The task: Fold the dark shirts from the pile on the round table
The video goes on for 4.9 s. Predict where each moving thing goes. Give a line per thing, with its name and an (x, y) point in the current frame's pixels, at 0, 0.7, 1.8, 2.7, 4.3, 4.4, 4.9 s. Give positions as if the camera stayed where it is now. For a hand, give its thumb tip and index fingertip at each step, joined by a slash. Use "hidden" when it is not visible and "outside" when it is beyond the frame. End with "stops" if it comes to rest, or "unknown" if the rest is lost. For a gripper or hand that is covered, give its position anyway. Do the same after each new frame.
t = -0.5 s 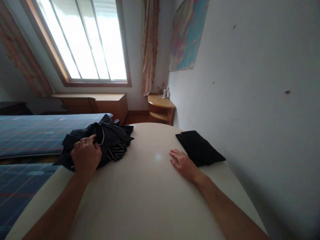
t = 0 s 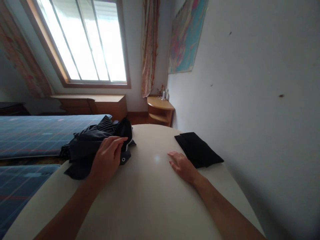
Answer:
dark gray polo shirt with white trim: (94, 151) (130, 171) (147, 183) (150, 183) (142, 169) (142, 173) (141, 172)
left hand: (121, 144)/(127, 139) (148, 198)/(153, 163) (142, 187)/(144, 180) (154, 192)/(151, 182) (138, 159)/(126, 139) (141, 170)/(132, 145) (133, 160)/(135, 158)
right hand: (170, 162)/(167, 154) (171, 162)/(168, 154) (176, 159)/(172, 150) (184, 153)/(176, 147) (182, 152)/(184, 140) (176, 161)/(180, 143) (184, 159)/(179, 155)

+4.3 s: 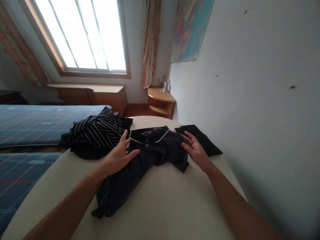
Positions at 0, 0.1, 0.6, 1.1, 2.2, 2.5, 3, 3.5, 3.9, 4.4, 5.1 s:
dark gray polo shirt with white trim: (142, 159) (143, 163) (142, 161) (141, 148) (147, 155) (144, 153) (144, 155) (145, 154) (149, 154) (150, 153) (153, 155)
left hand: (139, 149)/(126, 130) (141, 159)/(132, 136) (133, 150)/(136, 148) (129, 150)/(132, 136) (136, 165)/(141, 166) (109, 128)/(111, 125) (129, 152)/(129, 153) (131, 165)/(132, 170) (144, 164)/(149, 165) (146, 168)/(154, 167) (118, 134)/(121, 133)
right hand: (183, 143)/(184, 132) (176, 152)/(181, 135) (184, 150)/(179, 146) (182, 145)/(183, 137) (176, 157)/(173, 150) (180, 153)/(179, 153) (171, 153)/(170, 152) (168, 152)/(166, 152) (175, 149)/(173, 148) (175, 149)/(172, 148) (190, 140)/(188, 137)

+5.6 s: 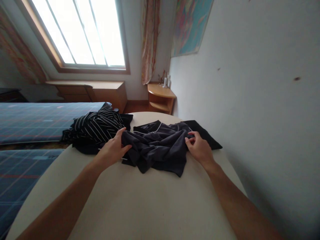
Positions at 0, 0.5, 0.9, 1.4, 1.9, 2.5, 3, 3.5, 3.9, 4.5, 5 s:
left hand: (131, 145)/(126, 128) (133, 140)/(130, 127) (130, 143)/(130, 124) (120, 131)/(118, 122) (125, 137)/(119, 125) (117, 131)/(117, 127) (115, 133)/(113, 122) (120, 136)/(118, 127) (150, 162)/(152, 158) (146, 154)/(148, 154) (147, 159)/(151, 159)
right hand: (187, 139)/(188, 134) (183, 146)/(186, 150) (184, 144)/(185, 147) (190, 134)/(191, 136) (181, 146)/(183, 142) (200, 133)/(199, 130) (200, 134)/(202, 128) (191, 137)/(189, 135) (169, 161)/(166, 159) (170, 153)/(167, 154) (170, 154)/(166, 155)

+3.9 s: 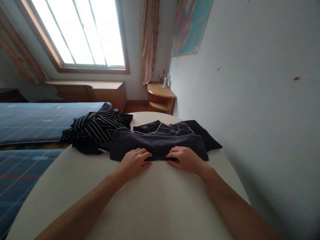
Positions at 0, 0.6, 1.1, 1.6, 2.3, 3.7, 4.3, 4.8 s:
left hand: (150, 162)/(152, 158) (146, 154)/(148, 154) (147, 159)/(151, 159) (148, 158)/(150, 159) (147, 158)/(150, 157) (149, 155)/(150, 155) stops
right hand: (169, 161)/(166, 159) (170, 152)/(167, 153) (170, 154)/(166, 154) (167, 160)/(165, 157) (169, 156)/(166, 157) stops

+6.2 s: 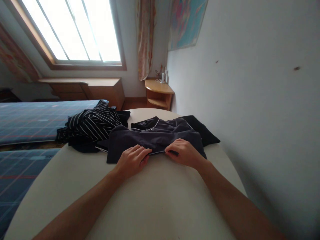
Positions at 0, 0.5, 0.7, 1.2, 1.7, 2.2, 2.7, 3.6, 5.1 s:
dark gray polo shirt with white trim: (155, 141) (155, 141) (155, 141) (154, 143) (155, 157) (154, 168) (155, 176) (153, 190) (145, 157)
left hand: (148, 155)/(151, 152) (149, 156)/(150, 155) (148, 154)/(149, 154) (149, 157)/(150, 157) (146, 190)/(150, 192) (158, 184)/(171, 170) (160, 200)/(173, 178) (148, 183)/(148, 164) (125, 114)/(129, 109)
right hand: (168, 152)/(166, 153) (166, 153)/(166, 153) (169, 152)/(166, 151) (176, 154)/(172, 154) (178, 178)/(176, 179) (169, 151)/(164, 146) (165, 157)/(162, 143) (161, 185)/(159, 164) (186, 111)/(188, 108)

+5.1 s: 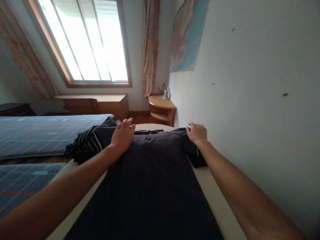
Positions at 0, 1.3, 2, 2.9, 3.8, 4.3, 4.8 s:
dark gray polo shirt with white trim: (149, 177) (156, 190) (153, 187) (153, 187) (153, 187) (153, 187) (148, 181)
left hand: (131, 131)/(134, 126) (153, 164)/(153, 155) (146, 161)/(146, 153) (155, 163)/(155, 153) (163, 162)/(164, 150) (165, 161)/(164, 150) (166, 162)/(166, 151)
right hand: (188, 128)/(190, 125) (166, 163)/(166, 154) unknown

